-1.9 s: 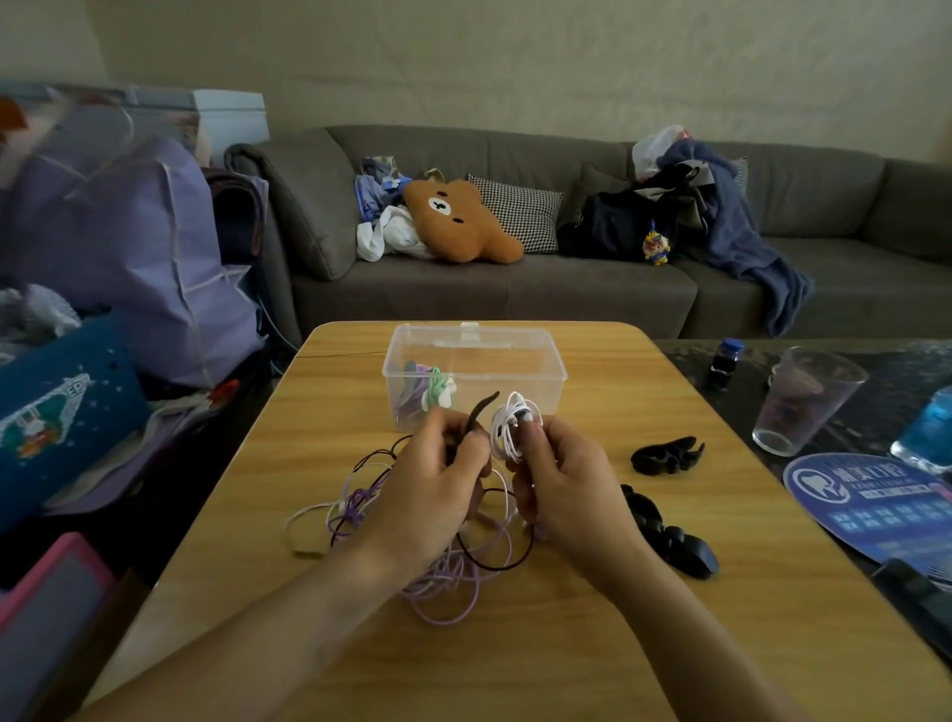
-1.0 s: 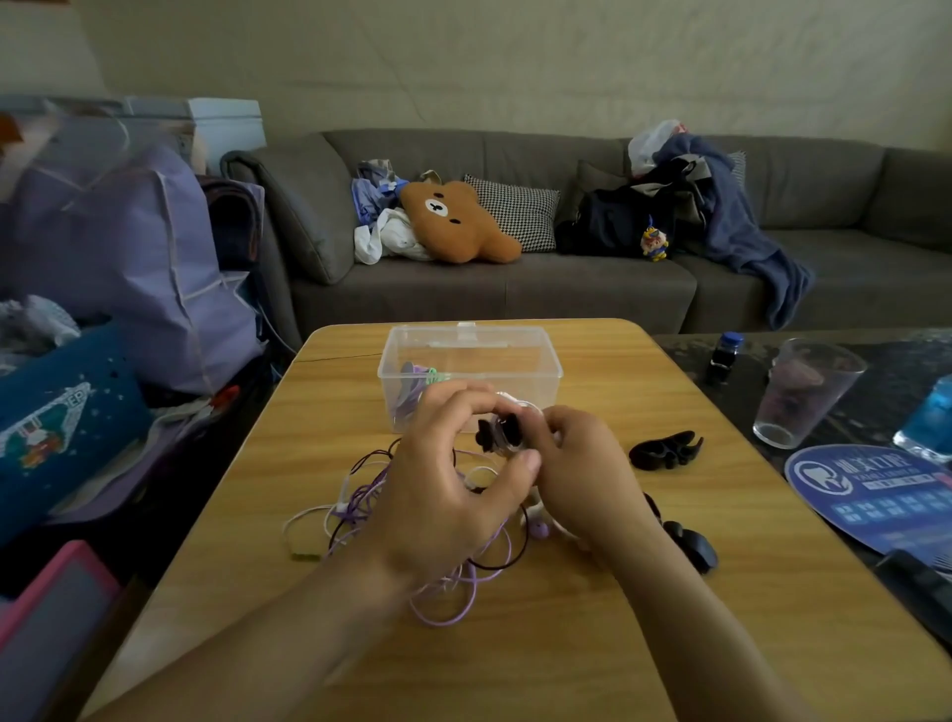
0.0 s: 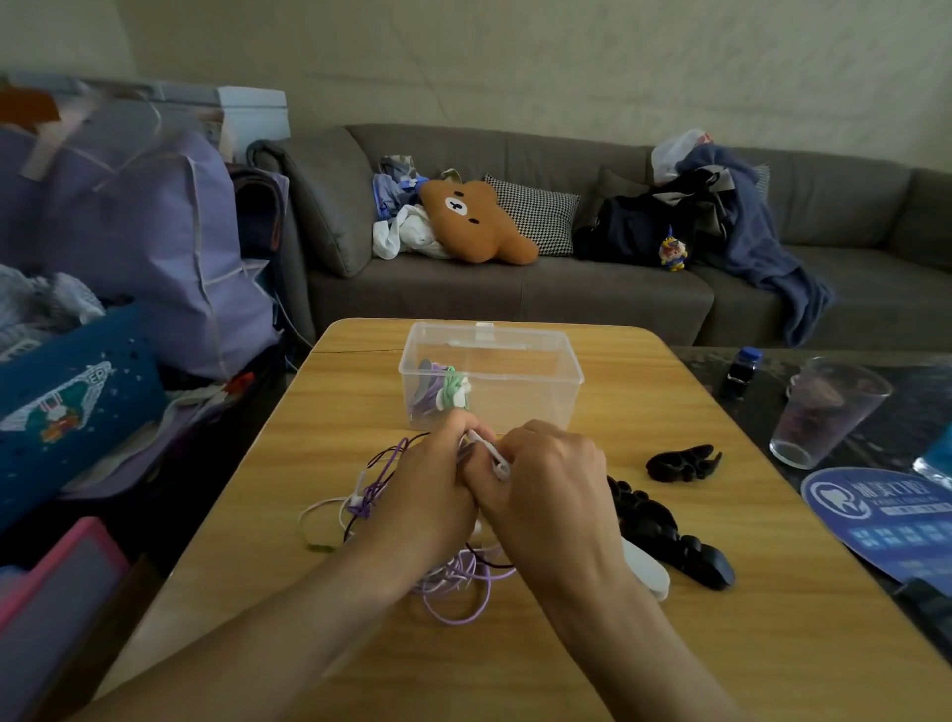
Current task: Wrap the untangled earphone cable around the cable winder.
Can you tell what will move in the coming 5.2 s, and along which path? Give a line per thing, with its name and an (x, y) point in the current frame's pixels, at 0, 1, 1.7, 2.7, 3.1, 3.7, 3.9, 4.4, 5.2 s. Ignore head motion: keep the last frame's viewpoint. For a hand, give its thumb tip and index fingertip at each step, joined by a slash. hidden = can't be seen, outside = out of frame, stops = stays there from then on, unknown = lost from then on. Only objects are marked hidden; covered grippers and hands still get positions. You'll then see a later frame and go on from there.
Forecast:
coiled white earphones: (485, 448) (496, 453) (495, 452) (500, 469) (461, 430) (494, 420) (485, 420) (457, 397) (471, 312)
black cable winder: hidden hidden hidden (494, 458) (481, 416) (494, 419) (485, 426) (458, 402) (479, 316)
left hand: (455, 480)/(497, 452) (481, 463)/(499, 445) (497, 450)/(500, 454) (499, 419)/(506, 430) (475, 405)/(476, 398) (486, 408)/(506, 416) (486, 414)/(498, 406) (457, 394)/(463, 395) (433, 375)/(422, 347)
right hand: (483, 445)/(504, 487) (485, 463)/(503, 475) (492, 456)/(494, 471) (502, 451)/(508, 470) (499, 434)/(496, 417) (506, 428)/(515, 416) (506, 425)/(517, 420) (477, 432)/(486, 406) (509, 305)/(525, 307)

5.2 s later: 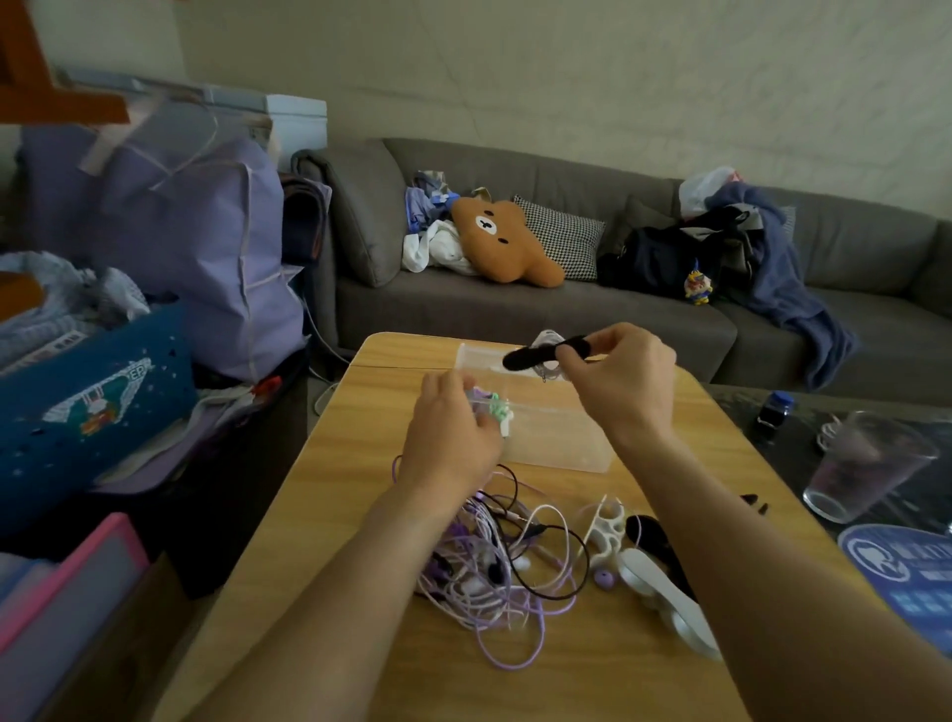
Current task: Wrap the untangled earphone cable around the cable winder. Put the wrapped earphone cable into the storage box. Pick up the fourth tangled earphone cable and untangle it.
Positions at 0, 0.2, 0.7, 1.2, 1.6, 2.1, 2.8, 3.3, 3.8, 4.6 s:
coiled white earphones: (547, 353) (533, 381) (536, 437) stops
black cable winder: (546, 354) (536, 385) (533, 434) stops
black earphones: (533, 548) (533, 548) (533, 548) (533, 548) (498, 517) (527, 485) (563, 474) (565, 440) (591, 418) (591, 405)
tangled purple and white earphones: (488, 570) (488, 570) (488, 570) (488, 570) (465, 567) (467, 551) (491, 576) (484, 565) (484, 565) (494, 574)
left hand: (487, 405)/(475, 375) (506, 420)/(489, 386) (484, 409)/(481, 394) (467, 521)/(482, 451) (466, 525)/(453, 512) (445, 497)/(435, 435) (502, 476)/(504, 482) (419, 426)/(421, 439) (427, 383)/(471, 416) (493, 446)/(500, 471)
right hand: (566, 341)/(582, 344) (541, 383)/(556, 358) (500, 368)/(526, 415) (507, 380)/(504, 400) (492, 527)/(491, 521) (558, 441)/(553, 459) (595, 429)/(583, 404) (656, 420)/(643, 442) (700, 350)/(568, 416) (728, 384)/(688, 331)

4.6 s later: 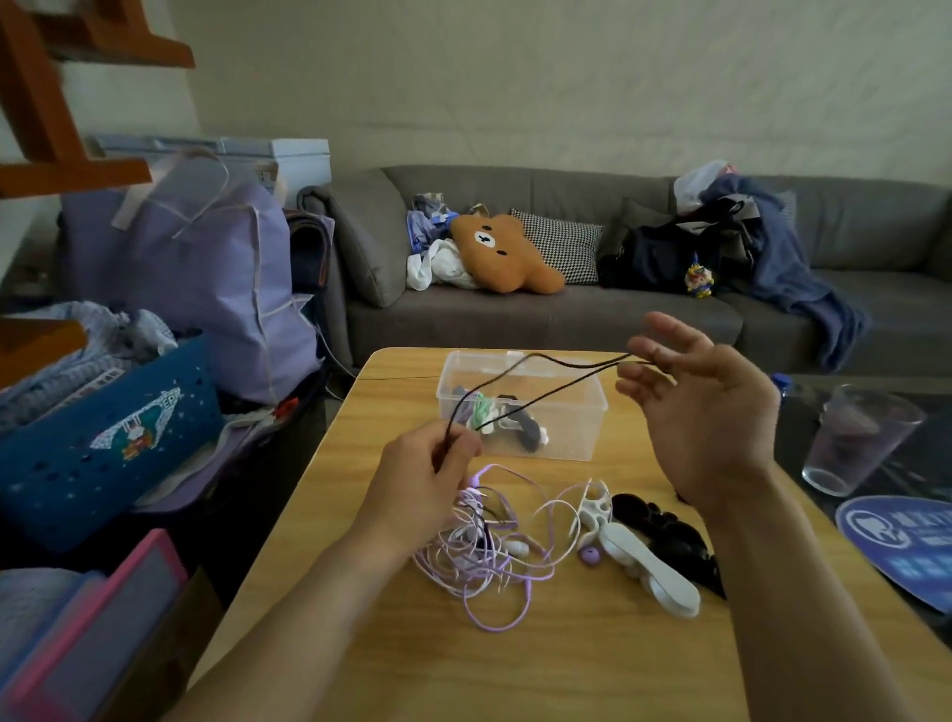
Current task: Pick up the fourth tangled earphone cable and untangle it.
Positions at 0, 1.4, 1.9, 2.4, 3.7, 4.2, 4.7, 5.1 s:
black earphones: (547, 387) (557, 420) (546, 450) (554, 429) (559, 421) (543, 479) (570, 482) (561, 466)
left hand: (475, 435)/(483, 457) (502, 491)/(508, 491) (488, 459)/(495, 464) (475, 453)/(485, 465) (495, 453)/(498, 473) (500, 484)/(506, 464) (497, 482)/(493, 466) (459, 453)/(480, 436)
right hand: (668, 359)/(638, 318) (618, 357)/(594, 361) (577, 396)/(570, 398) (580, 375)/(544, 395) (621, 345)/(592, 363) (496, 488)/(541, 470) (543, 462)/(541, 469) (554, 424)/(531, 431)

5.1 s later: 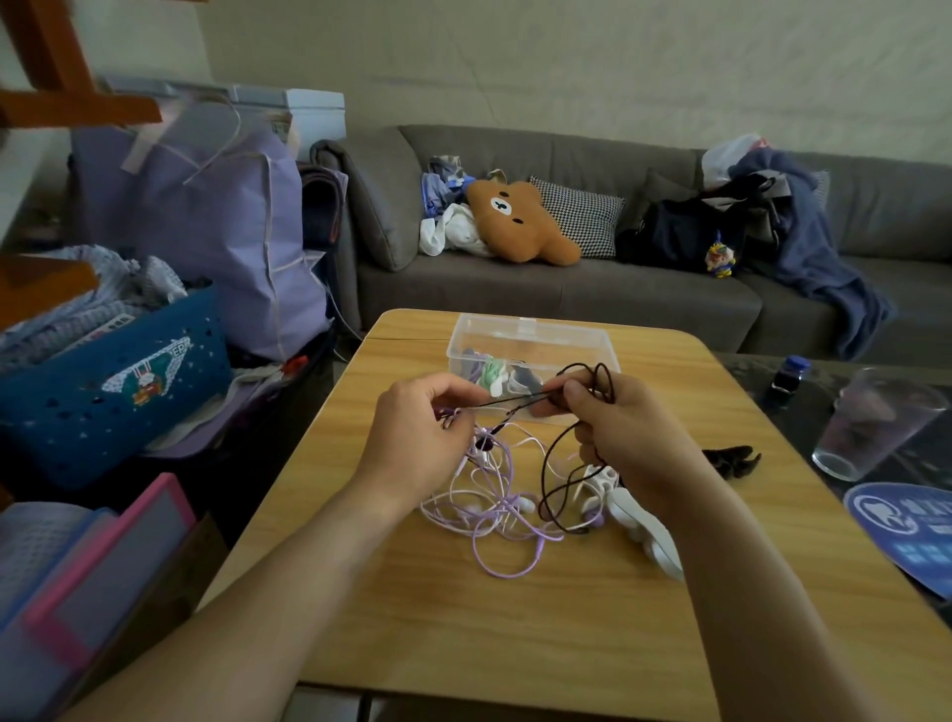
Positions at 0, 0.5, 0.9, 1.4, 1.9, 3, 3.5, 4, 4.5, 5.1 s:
black earphones: (573, 424) (595, 407) (603, 392) (593, 402) (600, 403) (610, 381) (598, 400) (614, 396) (610, 415) (645, 384)
tangled purple and white earphones: (491, 496) (495, 494) (510, 500) (518, 514) (521, 511) (508, 522) (490, 512) (493, 528) (488, 525) (472, 516)
left hand: (467, 410)/(490, 394) (470, 424)/(484, 413) (495, 442)/(511, 437) (528, 437)/(531, 369) (530, 420)/(534, 416) (539, 403)/(539, 439) (477, 397)/(489, 415) (503, 384)/(521, 413) (487, 375)/(493, 393) (396, 365)/(399, 383)
right hand: (566, 386)/(542, 391) (613, 354)/(590, 350) (629, 342)/(602, 345) (594, 341)/(568, 349) (623, 337)/(597, 341) (649, 327)/(621, 319) (620, 338)/(602, 344) (656, 345)/(635, 340) (616, 363)/(598, 361) (708, 324)/(676, 320)

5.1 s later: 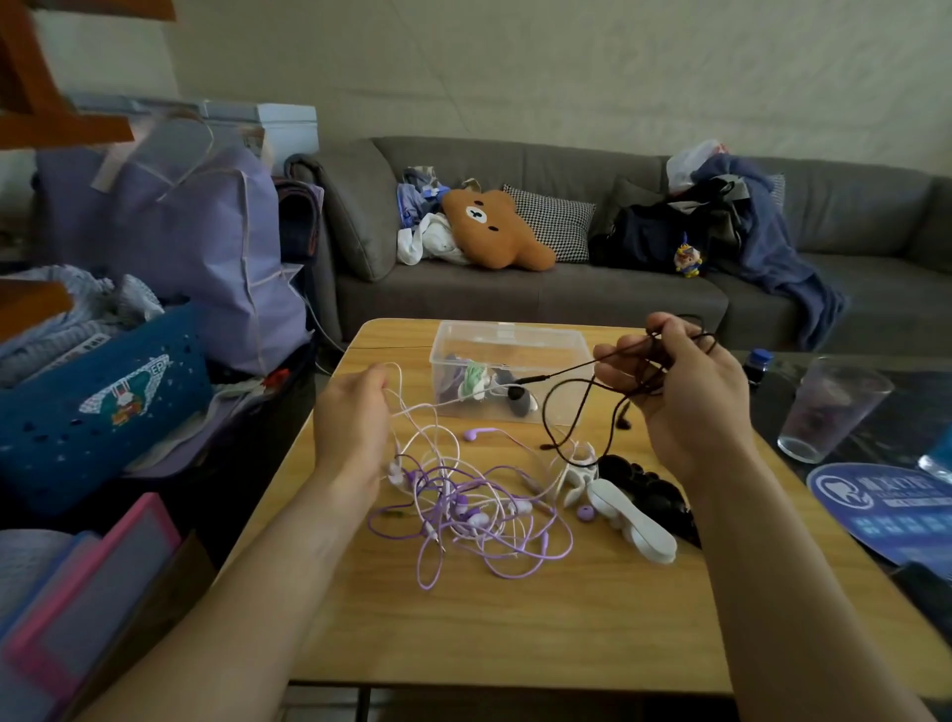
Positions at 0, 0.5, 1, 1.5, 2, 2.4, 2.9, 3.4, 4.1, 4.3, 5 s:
black earphones: (617, 380) (640, 384) (647, 371) (674, 395) (628, 402) (644, 445) (616, 450) (580, 405) (495, 455) (475, 466) (504, 372)
left hand: (381, 372)/(385, 390) (396, 385)/(374, 358) (537, 428)/(526, 452) (462, 417)/(459, 355) (574, 427)/(585, 452) (443, 360)/(476, 387) (425, 391)/(434, 394) (533, 391)/(544, 432) (441, 342)/(454, 335) (453, 351)/(463, 354) (482, 371)/(497, 368)
right hand: (671, 322)/(642, 319) (680, 331)/(653, 332) (695, 305)/(665, 306) (663, 338)/(636, 346) (604, 348)/(579, 359) (694, 381)/(705, 367) (696, 355)/(669, 382) (611, 340)/(618, 327) (502, 460)/(496, 459) (477, 476)/(480, 481) (527, 341)/(543, 368)

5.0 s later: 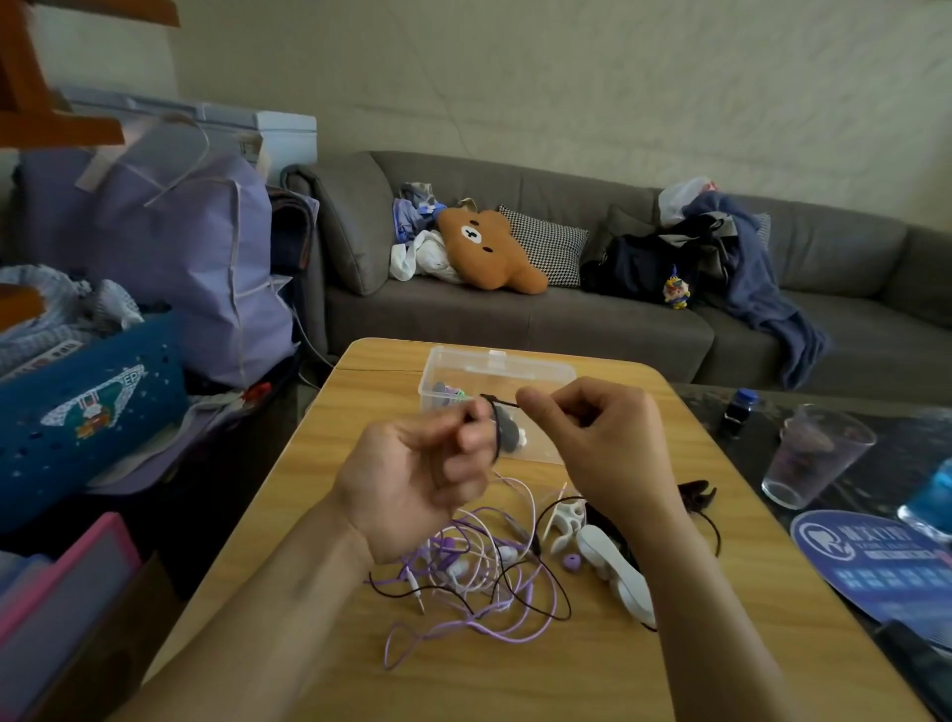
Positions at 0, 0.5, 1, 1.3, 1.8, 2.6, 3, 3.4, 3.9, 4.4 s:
black earphones: (497, 420) (478, 424) (472, 443) (479, 443) (503, 435) (515, 456) (476, 443) (388, 399) (378, 440) (491, 397)
left hand: (473, 417)/(490, 418) (464, 422)/(468, 446) (466, 420)/(479, 422) (479, 444)/(491, 448) (482, 427)/(495, 447) (507, 457)/(525, 483) (454, 404)/(434, 442) (326, 393)/(314, 420) (309, 404)/(321, 391) (450, 393)/(447, 444)
right hand: (521, 388)/(537, 415) (542, 382)/(539, 396) (501, 413)/(483, 437) (514, 408)/(496, 433) (561, 392)/(540, 411) (518, 431)/(532, 451) (514, 437)/(537, 487) (609, 400)/(611, 411) (529, 497)/(553, 507) (610, 334)/(603, 365)

